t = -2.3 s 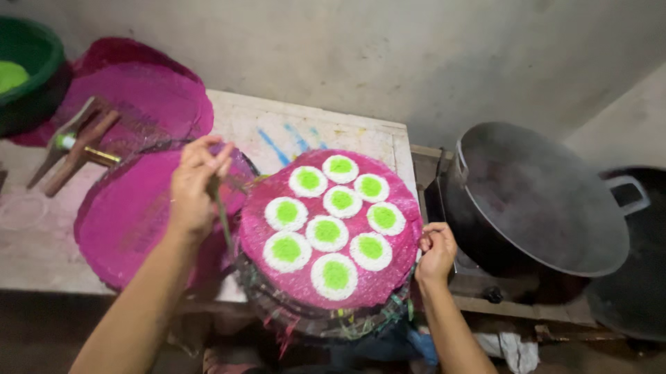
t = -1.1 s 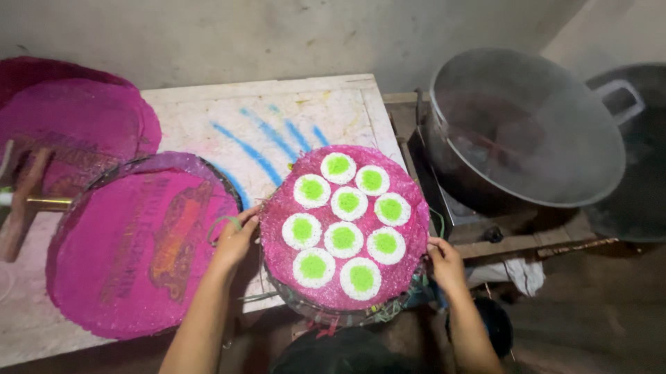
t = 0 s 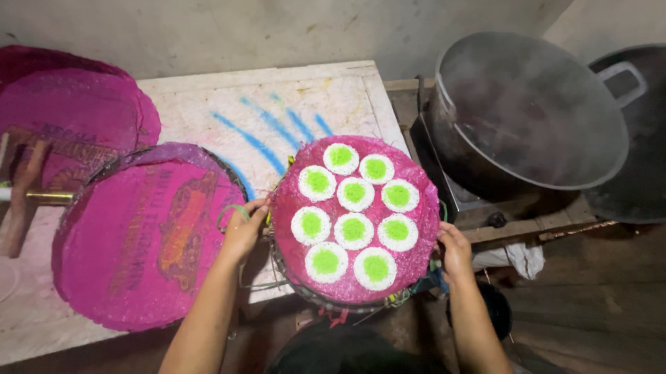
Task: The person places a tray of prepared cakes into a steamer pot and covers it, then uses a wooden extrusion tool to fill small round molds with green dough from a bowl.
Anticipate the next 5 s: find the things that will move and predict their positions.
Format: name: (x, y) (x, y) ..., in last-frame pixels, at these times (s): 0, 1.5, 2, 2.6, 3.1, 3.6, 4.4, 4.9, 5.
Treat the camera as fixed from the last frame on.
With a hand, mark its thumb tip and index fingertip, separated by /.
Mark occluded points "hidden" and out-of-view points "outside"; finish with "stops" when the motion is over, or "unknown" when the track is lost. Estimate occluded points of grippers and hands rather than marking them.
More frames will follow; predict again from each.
steamer tray of green and white cakes: (354, 223) (371, 226) (508, 111) outside outside (634, 57) outside stops
large metal pot lid: (637, 145) (637, 145) (637, 145) (637, 145) (637, 145) (637, 145) outside outside outside
left hand: (266, 210)/(273, 206) (253, 170)/(268, 166) outside outside outside outside (291, 170)/(278, 161) (312, 170)/(297, 161) (330, 162)/(315, 152)
right hand: (439, 234)/(433, 226) (439, 192)/(431, 189) (633, 46)/(614, 21) outside (657, 66)/(653, 56) (651, 74)/(651, 62) outside outside outside

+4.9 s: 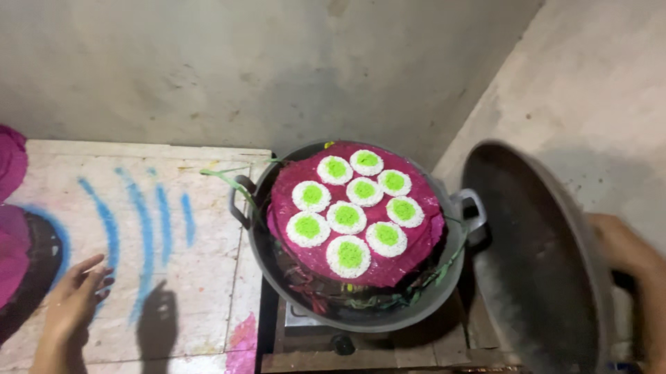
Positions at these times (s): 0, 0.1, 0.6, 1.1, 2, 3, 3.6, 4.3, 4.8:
large metal pot lid: (541, 265) (548, 254) (345, 223) (354, 235) (328, 245) hidden hidden hidden hidden
round pink liner sheet: (10, 255) (10, 255) (10, 255) (10, 255) (10, 255) outside outside outside outside
round dark-rimmed woven tray: (26, 265) (26, 265) (26, 265) (26, 265) (26, 265) outside outside outside outside
left hand: (101, 269)/(102, 257) (111, 267)/(113, 253) (250, 261)/(249, 245) (287, 266)/(275, 239) (263, 281)/(254, 256) outside outside outside outside
right hand: (568, 235)/(563, 233) (585, 227)/(575, 219) (374, 183)/(363, 177) (363, 193)/(365, 193) (347, 200)/(346, 176) outside outside outside outside

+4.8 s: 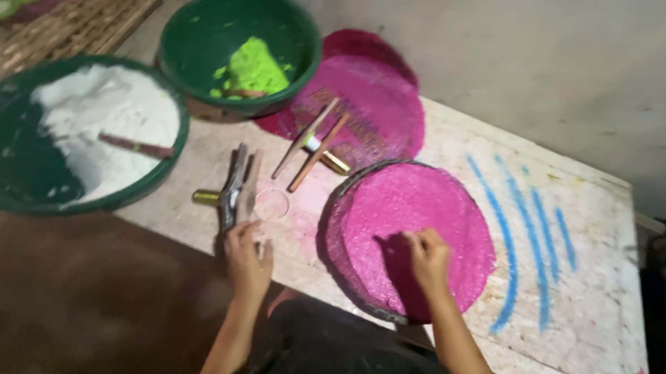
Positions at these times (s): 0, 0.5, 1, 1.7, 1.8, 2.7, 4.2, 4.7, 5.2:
small pale ring mold: (271, 204) (257, 214) (360, 243) (359, 248) (375, 241) (375, 241) (375, 241) (376, 235) (393, 205)
wooden dough press with brass barrel: (316, 148) (316, 148) (315, 161) (320, 173) (339, 199) (420, 246) (390, 238) (473, 250) (511, 266)
left hand: (270, 241)/(259, 221) (217, 231)/(191, 206) (284, 186)/(269, 156) (316, 201)/(321, 181) (338, 244)/(359, 215) (332, 162)/(373, 158) (320, 163)/(336, 175) (381, 247)/(381, 203) (385, 231)/(387, 182)
right hand: (407, 234)/(413, 239) (248, 232)/(247, 224) (353, 264)/(351, 252) (357, 277)/(359, 258) (377, 287)/(358, 260) (463, 264)/(441, 293) (401, 236)/(405, 245) (498, 262)/(479, 289) (541, 295)/(484, 294)

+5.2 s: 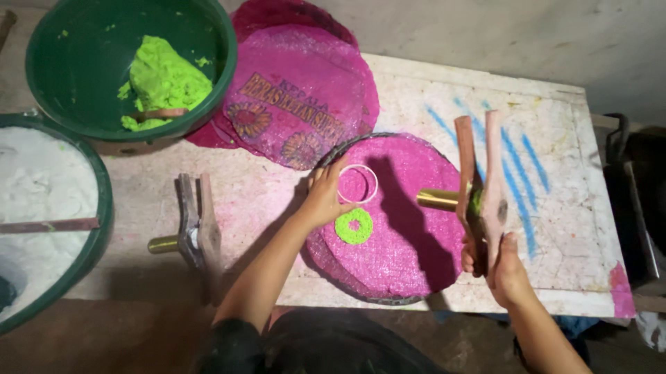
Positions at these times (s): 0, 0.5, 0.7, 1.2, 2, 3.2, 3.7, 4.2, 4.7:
small pale ring mold: (357, 184) (356, 193) (349, 194) (349, 194) (349, 194) (364, 182) (380, 169) stops
wooden dough press with brass barrel: (479, 201) (404, 196) (374, 181) (355, 180) (361, 179) (484, 233) (494, 248) (509, 269) (481, 262)
left hand: (355, 210)/(343, 160) (346, 155)/(358, 142) (309, 125)/(325, 133) (290, 141)/(297, 151) (305, 136)/(312, 147) (380, 200)/(360, 156) (489, 282)/(509, 219) (524, 346)/(565, 357) (490, 342)/(511, 343)
right hand: (517, 234)/(465, 245) (440, 206)/(426, 240) (405, 181)/(416, 222) (377, 176)/(394, 200) (391, 176)/(400, 195) (473, 260)/(464, 292) (483, 276)/(473, 313) (485, 279)/(471, 328) (463, 276)/(454, 323)

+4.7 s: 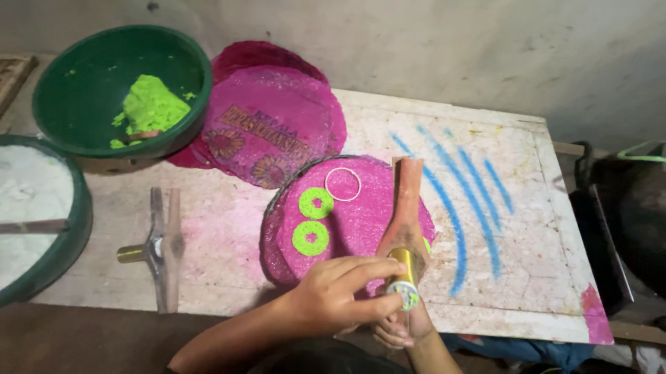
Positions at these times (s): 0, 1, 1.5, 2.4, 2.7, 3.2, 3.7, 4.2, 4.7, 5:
wooden dough press with brass barrel: (404, 249) (73, 332) (22, 345) (117, 259) (108, 262) (112, 257) (79, 229) outside outside (27, 85)
wooden dough spatula: (144, 135) (144, 135) (144, 135) (144, 135) (144, 135) (144, 135) (144, 135) (140, 140) (149, 110) (147, 108)
lump of green dough: (152, 107) (152, 107) (152, 107) (152, 107) (152, 107) (152, 107) (152, 107) (152, 107) (132, 127) (155, 141)
left hand: (386, 303)/(396, 299) (98, 327)/(121, 324) (19, 331)/(37, 322) (70, 297)/(103, 286) (65, 301)/(99, 286) (73, 298)/(99, 286) (75, 270)/(88, 263) outside (4, 97)/outside (45, 105)/(46, 110)
right hand: (407, 277)/(397, 322) (134, 352)/(177, 304) outside/(69, 342) (41, 303)/(28, 287) (4, 310)/outside (58, 288)/(54, 296) (171, 259)/(172, 253) (138, 148)/(140, 140) (164, 109)/(145, 102) (144, 107)/(151, 104)

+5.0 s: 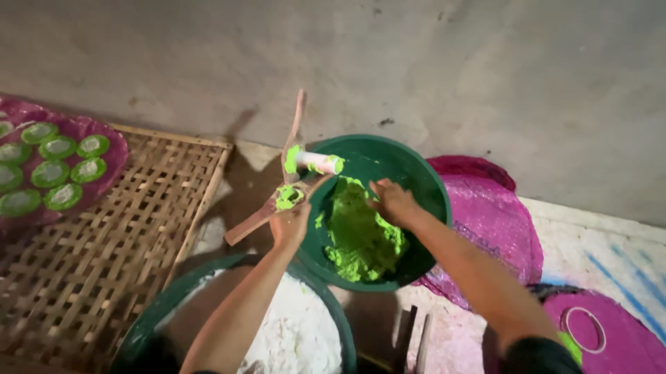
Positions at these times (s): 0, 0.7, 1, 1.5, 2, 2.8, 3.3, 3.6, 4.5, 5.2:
wooden dough press with brass barrel: (293, 185) (283, 187) (285, 190) (294, 200) (297, 192) (295, 196) (299, 196) (322, 201) (368, 231) (345, 197)
wooden dough spatula: (417, 223) (430, 225) (430, 225) (430, 225) (411, 212) (361, 227) (380, 287) (413, 279) (408, 273) (401, 245)
lump of green dough: (362, 231) (365, 233) (366, 242) (375, 235) (365, 236) (357, 240) (365, 246) (368, 254) (387, 270) (377, 244)
left hand: (307, 205)/(302, 207) (302, 205)/(300, 196) (301, 205)/(298, 195) (312, 219)/(307, 207) (313, 209)/(307, 201) (313, 213)/(308, 202) (314, 210)/(311, 200) (338, 218)/(329, 204) (371, 252)/(364, 223) (363, 212)/(346, 189)
right hand: (381, 207)/(380, 202) (338, 254)/(324, 236) (306, 222)/(311, 223) (327, 265)/(320, 255) (431, 221)/(409, 213) (378, 239)/(377, 238) (407, 296)/(381, 282) (443, 287)/(426, 281) (412, 266)/(402, 256) (402, 263)/(392, 243)

